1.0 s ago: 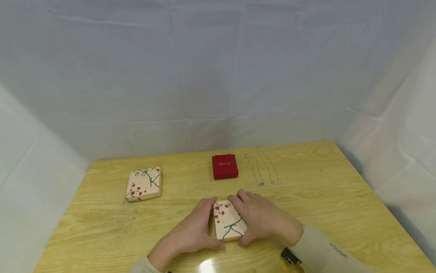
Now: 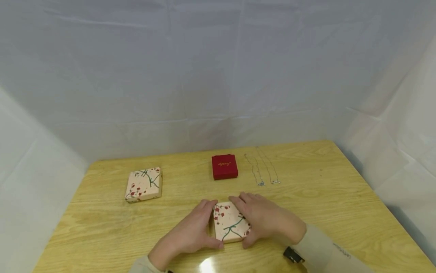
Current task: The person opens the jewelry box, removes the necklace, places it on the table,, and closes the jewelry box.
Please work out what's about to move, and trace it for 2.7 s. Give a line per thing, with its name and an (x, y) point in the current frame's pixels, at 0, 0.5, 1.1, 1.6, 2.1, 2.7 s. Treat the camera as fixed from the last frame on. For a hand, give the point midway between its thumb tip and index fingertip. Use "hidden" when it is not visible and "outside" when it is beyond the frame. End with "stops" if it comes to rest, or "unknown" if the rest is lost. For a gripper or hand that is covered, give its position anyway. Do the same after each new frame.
cream floral jewelry box: (232, 221) (232, 221) (231, 214) (231, 206) (227, 204) hidden
left hand: (216, 219) (216, 218) (214, 210) (211, 197) (206, 198) unknown
right hand: (229, 218) (232, 218) (232, 210) (230, 204) (229, 201) unknown

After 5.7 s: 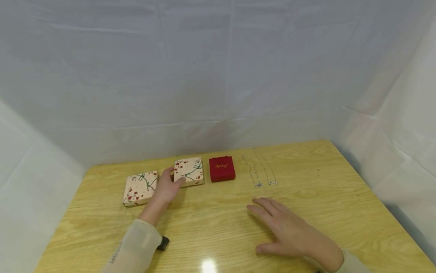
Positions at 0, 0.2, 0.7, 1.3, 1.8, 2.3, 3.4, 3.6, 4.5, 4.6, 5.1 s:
cream floral box lid: (141, 187) (141, 187) (141, 187) (141, 187) (141, 187) (144, 186) (145, 185) (145, 186) (159, 187) (163, 188) hidden
cream jewelry box base: (141, 191) (141, 191) (141, 191) (141, 191) (141, 191) (145, 190) (146, 189) (146, 190) (160, 188) (164, 189) hidden
left hand: (174, 170) (174, 170) (172, 168) (158, 171) (145, 179) (141, 184) (139, 186) (139, 186) (153, 186) (156, 186) unknown

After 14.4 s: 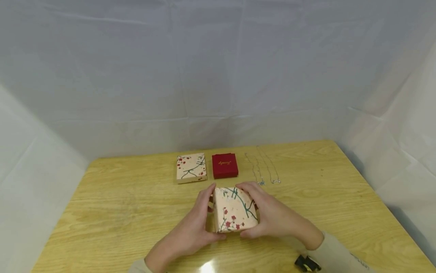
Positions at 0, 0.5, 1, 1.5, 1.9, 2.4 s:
cream floral box lid: (236, 209) (237, 209) (238, 207) (242, 206) (251, 206) hidden
right hand: (231, 207) (232, 207) (233, 206) (237, 205) (246, 204) unknown

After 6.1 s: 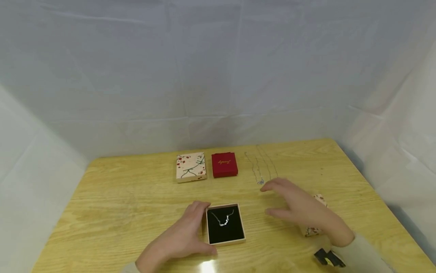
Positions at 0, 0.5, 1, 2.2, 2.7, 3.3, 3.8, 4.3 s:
right hand: (256, 198) (233, 207) (228, 211) (230, 210) (230, 210) (227, 209) (227, 208) (228, 200)

